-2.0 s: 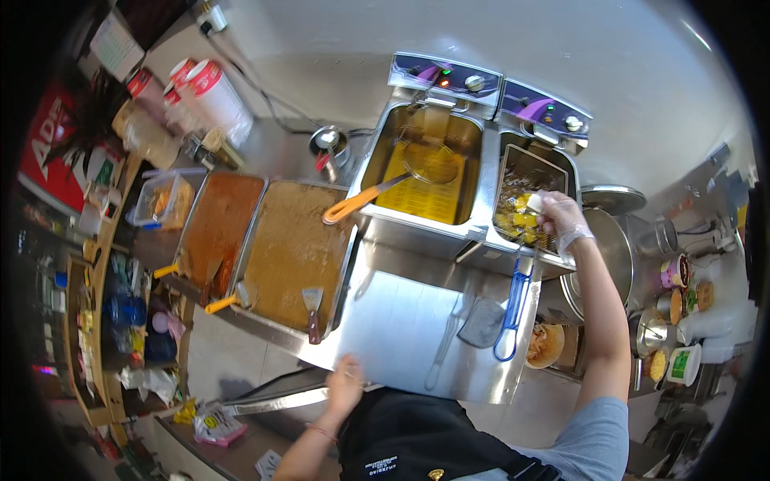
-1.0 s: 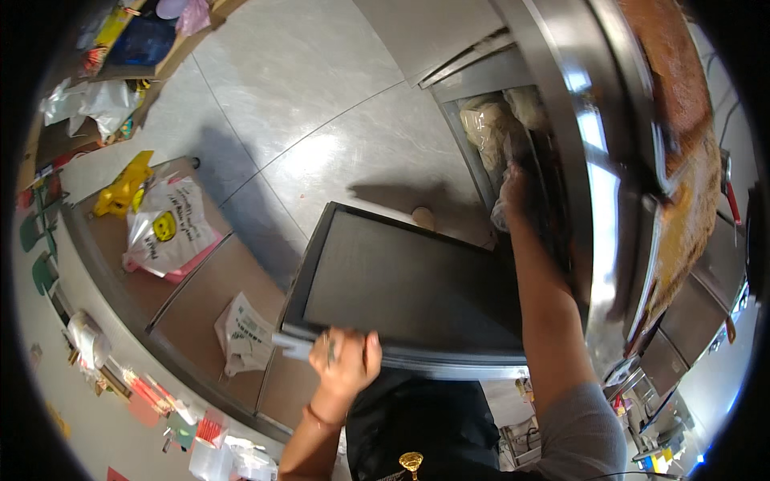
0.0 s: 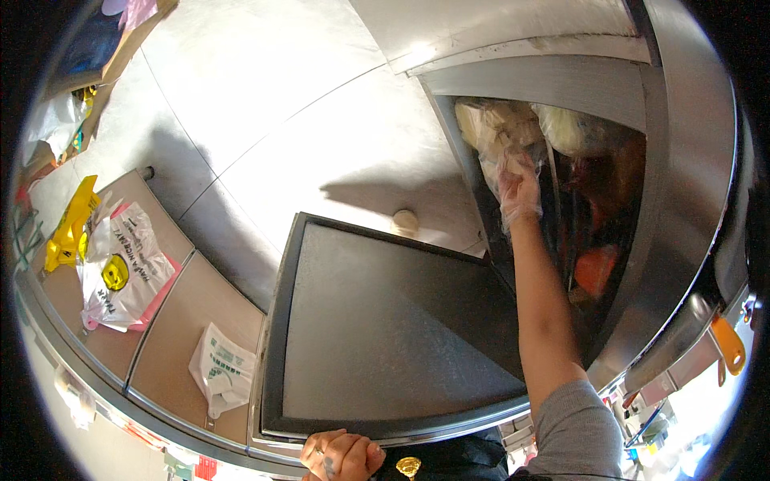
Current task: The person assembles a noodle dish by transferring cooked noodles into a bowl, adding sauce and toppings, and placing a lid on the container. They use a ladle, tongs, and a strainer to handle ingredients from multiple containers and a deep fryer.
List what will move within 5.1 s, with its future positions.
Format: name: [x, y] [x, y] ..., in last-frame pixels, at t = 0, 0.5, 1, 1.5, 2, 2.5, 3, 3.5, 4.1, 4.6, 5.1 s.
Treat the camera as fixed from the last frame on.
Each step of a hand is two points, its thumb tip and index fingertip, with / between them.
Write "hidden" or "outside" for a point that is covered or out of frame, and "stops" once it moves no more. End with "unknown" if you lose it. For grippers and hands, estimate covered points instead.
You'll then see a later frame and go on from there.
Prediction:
steel fridge door: [392, 328] [392, 328] [391, 328] [393, 326] [393, 328] [399, 327] [410, 310] [514, 394] stops
handful of white tofu cubes: hidden hidden hidden hidden hidden [534, 187] [613, 464] [679, 390] hidden hidden hidden
left hand: [371, 442]/[365, 444] [370, 444]/[366, 447] [373, 443]/[367, 446] [376, 444]/[371, 447] [374, 454]/[373, 441] [377, 428]/[364, 435] [398, 398]/[385, 395] [542, 446]/[547, 440] outside outside [440, 467]/[439, 455]
right hand: [520, 158]/[520, 149] [494, 142]/[511, 124] [505, 142]/[506, 137] [503, 112]/[505, 99] [494, 105]/[501, 97] [533, 178]/[528, 175] [639, 455]/[633, 440] [681, 391]/[682, 381] [550, 467]/[550, 453] [416, 479]/[410, 471] [292, 435]/[287, 429]

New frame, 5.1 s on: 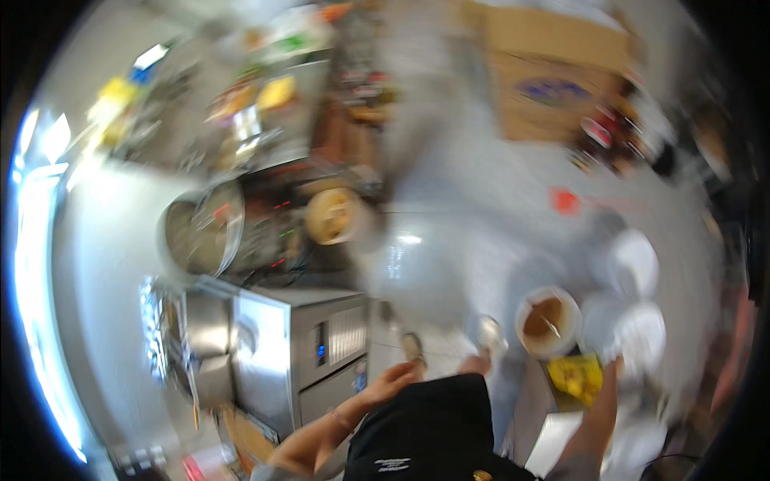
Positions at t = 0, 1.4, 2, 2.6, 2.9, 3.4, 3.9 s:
mesh strainer basket with wooden handle: [219, 231] [219, 231] [218, 230] [157, 211] [147, 198] [167, 168] [163, 163]
red-handled metal tongs: [223, 215] [223, 215] [198, 189] [198, 140] [195, 129] [189, 140] [172, 138]
clump of cooked meat slices: hidden hidden [244, 237] [179, 217] [166, 208] [188, 187] [188, 177]
left hand: [412, 382]/[415, 372] [141, 284]/[138, 282] [224, 224]/[228, 220] [176, 222]/[177, 223] [167, 207]/[168, 208] [193, 166]/[195, 172] [190, 168]/[190, 175]
right hand: [620, 343]/[619, 344] [224, 190]/[222, 187] [206, 172]/[204, 171] [214, 132]/[224, 126] [218, 120]/[225, 115] [210, 115]/[198, 114] [192, 112]/[178, 116]

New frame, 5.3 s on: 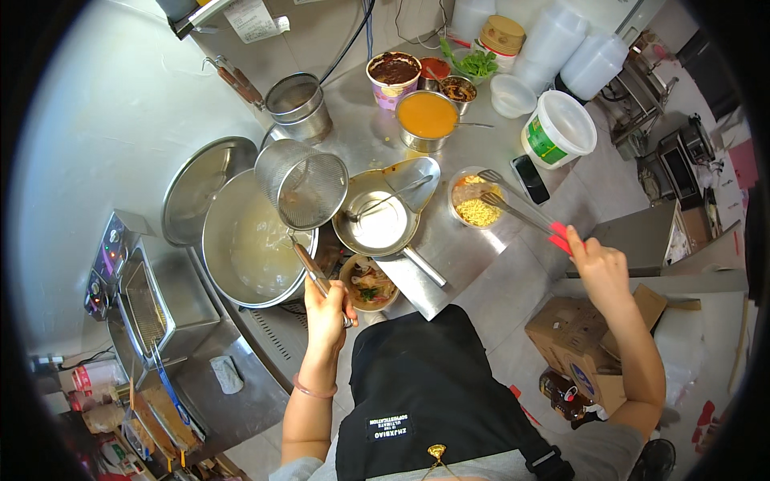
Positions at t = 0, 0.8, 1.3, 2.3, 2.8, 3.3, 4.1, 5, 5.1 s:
mesh strainer basket with wooden handle: [303, 185] [324, 178] [252, 234] [262, 256] stops
red-handled metal tongs: [527, 213] [376, 203] [518, 250] [541, 215] [537, 207] [527, 204] [492, 194] [416, 199] [416, 199]
left hand: [339, 280]/[332, 279] [353, 304]/[349, 307] [270, 281]/[269, 287] [227, 310]/[247, 296] [282, 284]/[284, 287] [472, 201]/[467, 196] [472, 212]/[468, 203] [455, 204]/[455, 198] [457, 204]/[458, 197]
right hand: [577, 257]/[572, 232] [433, 236]/[428, 208] [556, 316]/[558, 295] [589, 259]/[580, 252] [587, 257]/[579, 248] [579, 258]/[570, 247] [537, 242]/[530, 222] [478, 201]/[476, 196] [477, 201]/[474, 199]

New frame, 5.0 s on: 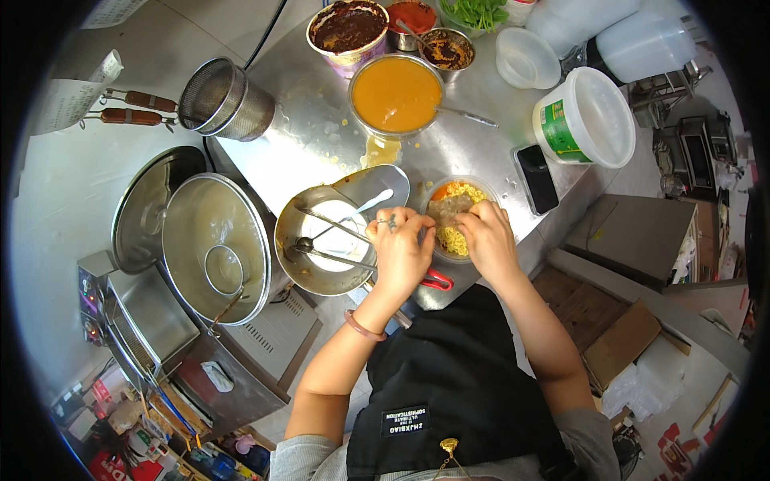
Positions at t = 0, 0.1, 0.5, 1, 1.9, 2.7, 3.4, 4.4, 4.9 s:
red-handled metal tongs: [367, 254] [367, 254] [367, 254] [367, 254] [367, 254] [367, 254] [370, 253] [238, 284] [238, 284]
long thin metal spoon: [344, 219] [344, 219] [344, 219] [344, 219] [344, 219] [344, 219] [344, 219] [340, 227] [389, 9]
clump of cooked meat slices: [448, 212] [448, 210] [458, 208] [462, 207] [449, 213] [470, 223] [456, 218] stops
left hand: [429, 234]/[429, 227] [434, 230]/[435, 222] [447, 227]/[455, 208] [455, 224]/[457, 220] [429, 254]/[423, 232] [464, 219]/[462, 208] [316, 315]/[319, 313] [373, 378]/[367, 372] [374, 366]/[373, 364]
right hand: [462, 229]/[460, 221] [461, 225]/[458, 220] [462, 223]/[461, 220] [463, 227]/[464, 221] [471, 230]/[471, 225] [494, 207]/[494, 203] [427, 276]/[419, 246] [373, 210]/[374, 202] [429, 17]/[426, 16]

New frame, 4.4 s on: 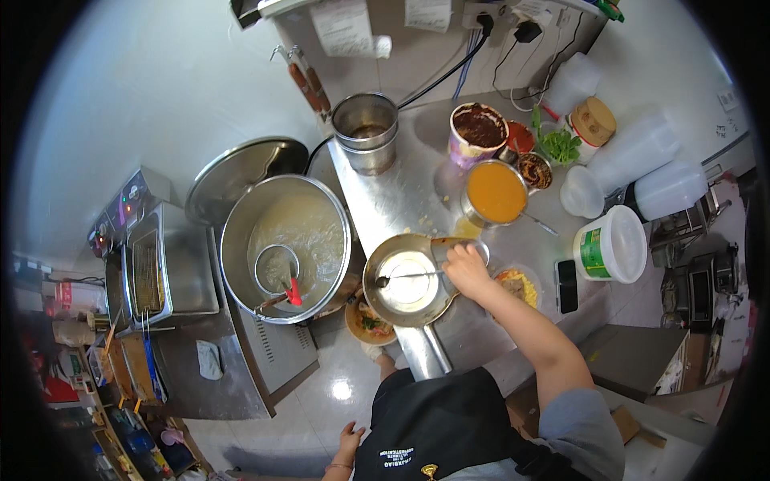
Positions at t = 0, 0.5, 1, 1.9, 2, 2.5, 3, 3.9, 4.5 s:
long thin metal spoon: [417, 275] [514, 131] [507, 127] [553, 230] [555, 282] [540, 295] [532, 303] [537, 314] [534, 320]
left hand: [363, 426]/[356, 421] [366, 417]/[366, 415] [371, 417]/[368, 414] [368, 416]/[366, 413] [368, 419]/[366, 415] [355, 406]/[353, 402] stops
right hand: [446, 272]/[447, 267] [535, 145]/[532, 144] [528, 137]/[523, 138] [586, 252]/[578, 254] [585, 304]/[578, 299] [566, 321]/[562, 313] [562, 324]/[558, 315] [564, 339]/[561, 328] [560, 348]/[557, 336]

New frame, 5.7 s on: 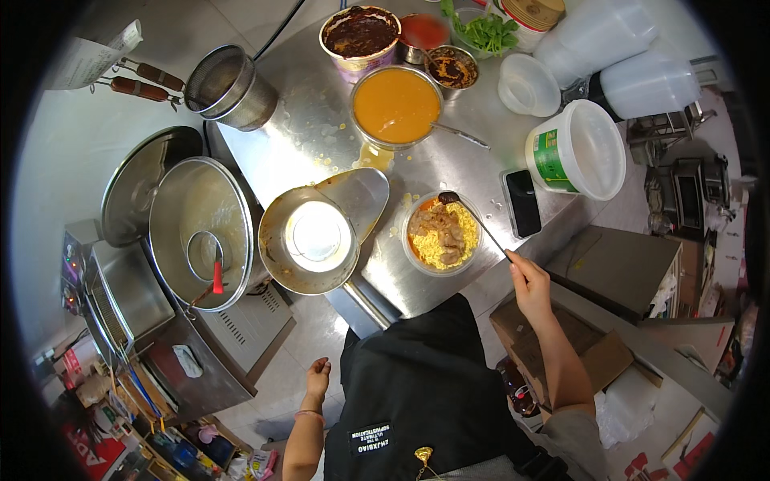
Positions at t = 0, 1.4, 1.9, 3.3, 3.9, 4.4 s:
long thin metal spoon: [480, 225] [491, 264] [492, 269] [500, 272] [488, 243] [470, 226]
left hand: [329, 363]/[327, 358] [327, 358]/[326, 354] [326, 360]/[325, 355] [325, 360]/[324, 356] [330, 360]/[329, 355] [341, 359]/[343, 354]
right hand: [512, 266]/[507, 253] [526, 295]/[521, 284] [527, 303]/[522, 291] [527, 304]/[522, 296] [525, 277]/[521, 266] [508, 259]/[503, 246]

